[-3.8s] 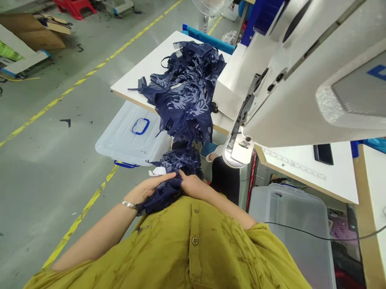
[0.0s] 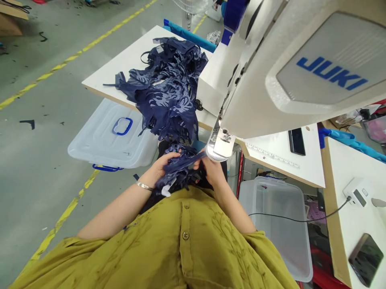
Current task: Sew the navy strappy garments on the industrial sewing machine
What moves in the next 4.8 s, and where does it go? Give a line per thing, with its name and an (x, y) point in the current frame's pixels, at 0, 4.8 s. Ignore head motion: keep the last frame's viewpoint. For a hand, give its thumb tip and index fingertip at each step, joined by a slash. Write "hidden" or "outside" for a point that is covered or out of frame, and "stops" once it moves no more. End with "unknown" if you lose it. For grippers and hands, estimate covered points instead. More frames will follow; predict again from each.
right hand: (197, 156)/(195, 161) (219, 172)/(219, 175)

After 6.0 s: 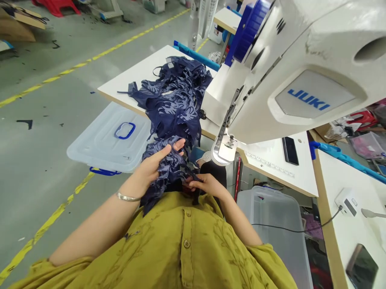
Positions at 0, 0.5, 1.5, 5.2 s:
bundle of navy strappy garments: (168, 170) (163, 157) (162, 159) (119, 197)
left hand: (174, 147)/(181, 146) (168, 121)/(183, 122) (155, 110)/(163, 109) (130, 186)/(127, 197)
right hand: (191, 181)/(187, 176) (170, 177)/(161, 166) (180, 174)/(168, 168) (161, 170)/(160, 164)

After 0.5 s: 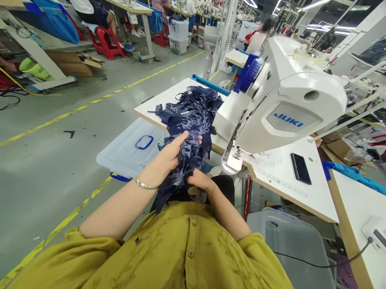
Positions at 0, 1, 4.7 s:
bundle of navy strappy garments: (181, 162) (180, 163) (141, 195)
left hand: (188, 133)/(199, 135) (179, 125)/(185, 124) (149, 187)/(146, 196)
right hand: (185, 180)/(177, 171) (194, 176)/(184, 172) (177, 174)/(177, 169)

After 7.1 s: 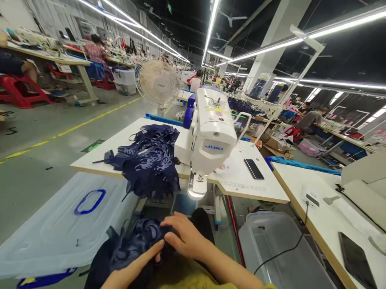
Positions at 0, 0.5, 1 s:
bundle of navy strappy garments: (134, 245) (153, 280) (173, 278)
left hand: (161, 240)/(156, 261) (180, 255)/(179, 268) (186, 254)/(177, 279)
right hand: (167, 234)/(162, 225) (175, 274)/(175, 252) (204, 234)/(204, 234)

